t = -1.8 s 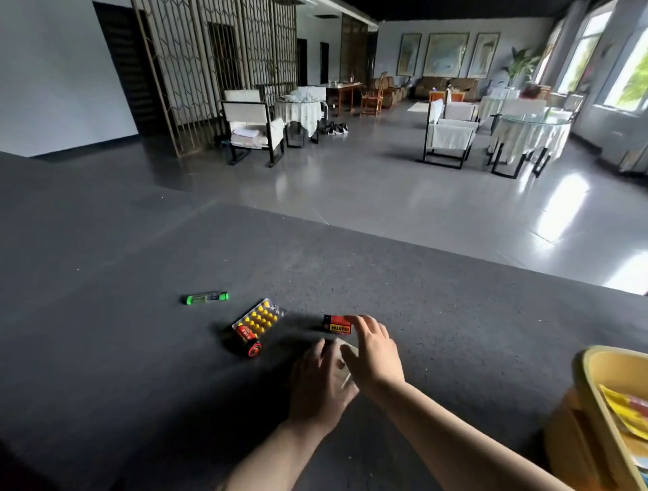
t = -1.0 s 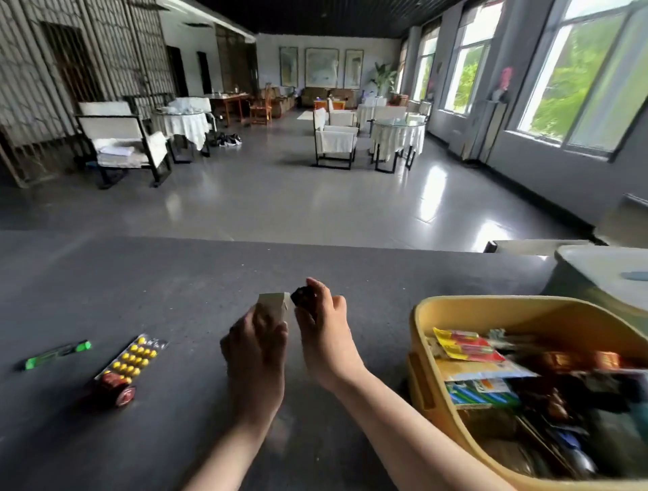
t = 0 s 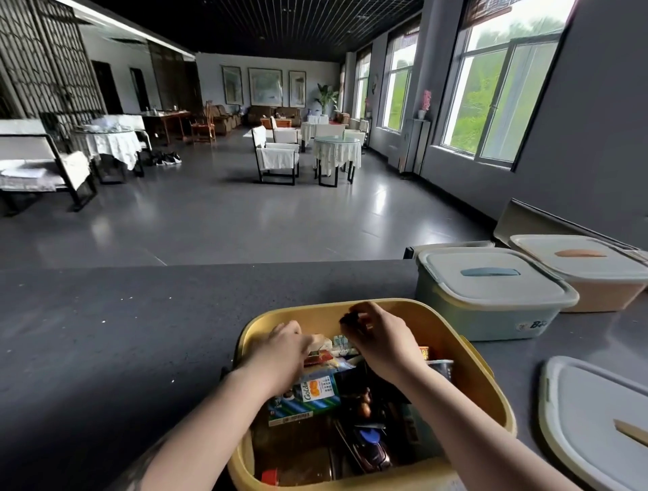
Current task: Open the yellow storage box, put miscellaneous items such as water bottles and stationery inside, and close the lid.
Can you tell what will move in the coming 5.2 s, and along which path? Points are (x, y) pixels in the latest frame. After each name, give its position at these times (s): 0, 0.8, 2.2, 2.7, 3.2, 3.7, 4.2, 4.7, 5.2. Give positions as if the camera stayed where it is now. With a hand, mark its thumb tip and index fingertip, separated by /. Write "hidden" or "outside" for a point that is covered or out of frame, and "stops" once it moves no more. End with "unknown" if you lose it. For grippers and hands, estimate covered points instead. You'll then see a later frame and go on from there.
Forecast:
small white cardboard box: (318, 343) (315, 345) hidden hidden hidden (295, 359) stops
red and black battery: (351, 322) (333, 344) hidden hidden hidden (336, 351) (336, 351) hidden hidden
red and black battery: outside outside outside outside outside (145, 325) (295, 335) (284, 348) (275, 347)
blister pack of yellow pills: outside outside outside outside outside (211, 309) (364, 322) (324, 347) (315, 347)
left hand: (307, 345)/(318, 340) (315, 332)/(312, 334) outside outside outside (152, 326)/(146, 298) (312, 344)/(304, 314) (297, 350)/(296, 332) (282, 354)/(286, 334)
right hand: (342, 322)/(349, 312) (340, 334)/(339, 327) outside outside outside (175, 308)/(215, 284) (343, 323)/(369, 298) (306, 363)/(319, 331) (301, 369)/(289, 342)

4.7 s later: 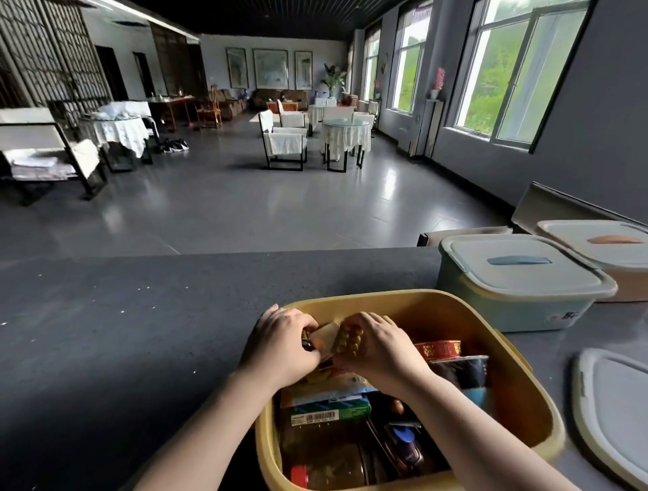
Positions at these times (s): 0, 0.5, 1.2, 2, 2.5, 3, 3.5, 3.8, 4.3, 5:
blister pack of yellow pills: (349, 339) (341, 340) (327, 339) stops
clear tube with green caps: outside outside outside outside outside outside (265, 308) (329, 317) (352, 324) (352, 324)
left hand: (322, 343)/(320, 324) (307, 346)/(310, 326) (219, 335)/(217, 324) outside outside outside (249, 342)/(253, 313) (304, 342)/(290, 309) (303, 349)/(286, 314) outside
right hand: (333, 356)/(344, 323) (327, 362)/(313, 335) (326, 330)/(315, 311) outside outside outside (259, 317)/(267, 318) (322, 316)/(330, 306) (327, 315)/(331, 296) outside

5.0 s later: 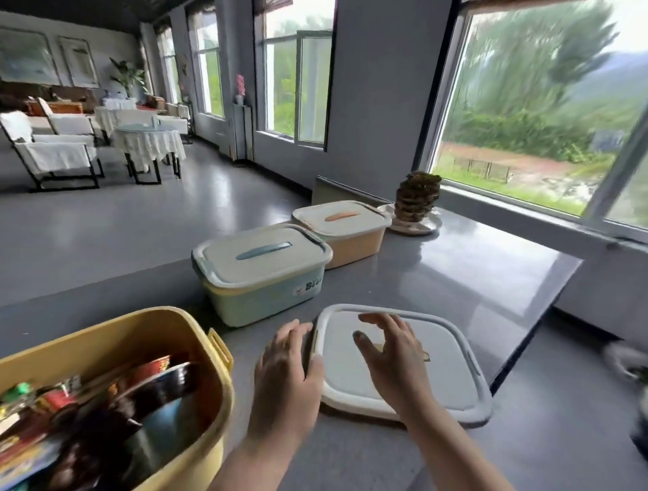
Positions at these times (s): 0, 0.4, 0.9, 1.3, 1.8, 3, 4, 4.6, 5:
white lid with yellow handle: (400, 359) (400, 359) (393, 368) (386, 319) (187, 356) (37, 446) (55, 437) stops
left hand: (316, 350)/(312, 318) (340, 360)/(325, 338) (341, 361)/(316, 340) (328, 325)/(308, 298) (23, 433)/outside (131, 380)/(123, 344) outside outside outside
right hand: (358, 333)/(358, 319) (392, 350)/(392, 331) (390, 354)/(389, 351) (387, 307)/(384, 301) (168, 348)/(170, 344) (173, 363)/(205, 353) (23, 449)/(7, 403) outside outside

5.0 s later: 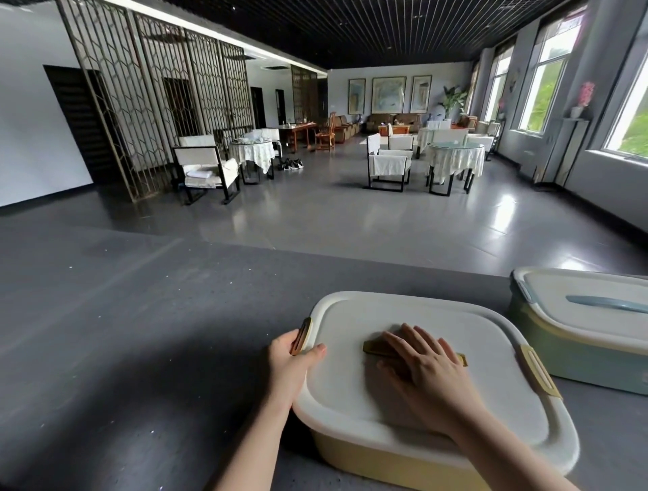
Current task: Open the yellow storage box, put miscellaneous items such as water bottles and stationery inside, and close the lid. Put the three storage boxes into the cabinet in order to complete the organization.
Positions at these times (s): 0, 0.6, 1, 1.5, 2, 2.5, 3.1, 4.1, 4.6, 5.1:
white lid with yellow handle: (420, 364) (420, 364) (412, 361) (413, 361) (413, 380) (211, 461) outside hidden hidden hidden
yellow storage box: (410, 466) (410, 466) (400, 471) (400, 470) outside outside outside outside hidden hidden
left hand: (323, 351)/(321, 344) (324, 349)/(312, 355) (349, 333)/(324, 306) (350, 342)/(315, 306) (332, 375)/(288, 340) outside unknown
right hand: (382, 363)/(382, 331) (383, 364)/(384, 332) (468, 352)/(481, 340) (489, 376)/(521, 340) (489, 375)/(502, 337) (315, 400)/(315, 324) outside outside unknown

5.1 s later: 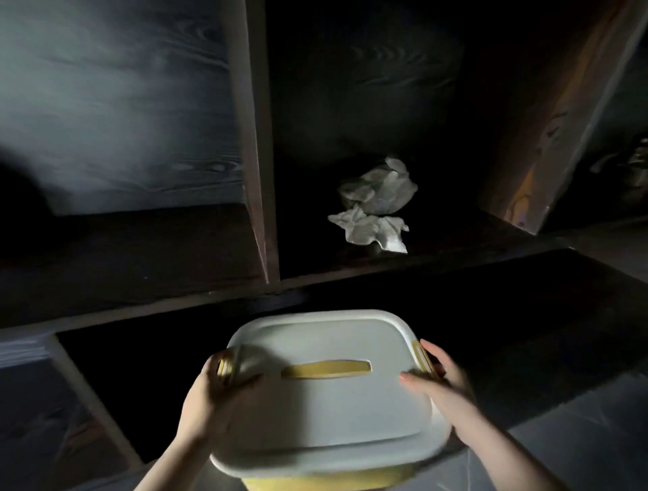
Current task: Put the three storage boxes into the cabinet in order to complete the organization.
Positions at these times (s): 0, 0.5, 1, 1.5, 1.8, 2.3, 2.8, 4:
white lid with yellow handle: (327, 379) (340, 339) (344, 333) (329, 322) (310, 332) hidden hidden hidden
yellow storage box: (329, 481) (354, 414) (360, 404) (343, 389) (319, 401) hidden hidden hidden
left hand: (264, 382)/(236, 361) (279, 353)/(245, 342) (317, 382)/(306, 359) (304, 370)/(287, 347) outside unknown
right hand: (398, 381)/(416, 344) (388, 333)/(398, 311) (366, 374)/(361, 358) (348, 353)/(342, 331) outside/(195, 441) outside unknown

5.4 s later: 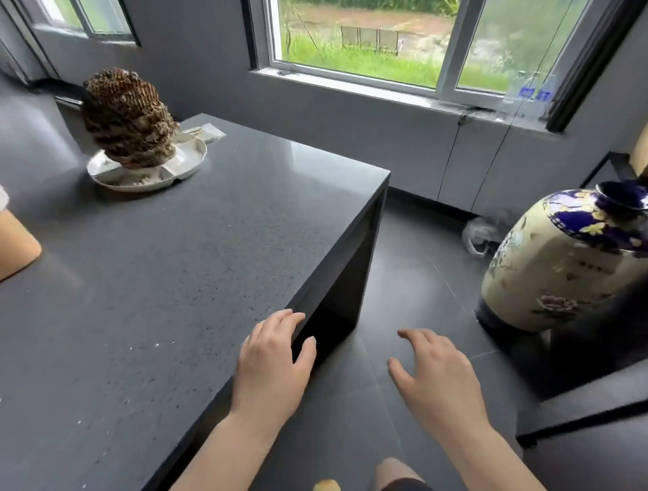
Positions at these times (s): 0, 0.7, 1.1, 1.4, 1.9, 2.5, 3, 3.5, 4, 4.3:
orange storage box with white lid: (14, 238) (14, 238) (14, 238) (14, 238) outside outside (23, 264) (120, 283) (161, 323) (143, 446)
left hand: (311, 338)/(303, 313) (174, 228)/(153, 222) outside outside outside outside outside (41, 309)/outside (96, 396)/(74, 463) outside
right hand: (390, 352)/(398, 324) (243, 201)/(232, 183) (101, 187)/(92, 170) outside outside (1, 211)/(8, 192) (78, 201)/(66, 175) (159, 206)/(153, 186) (171, 230)/(155, 231) (131, 324)/(99, 319)

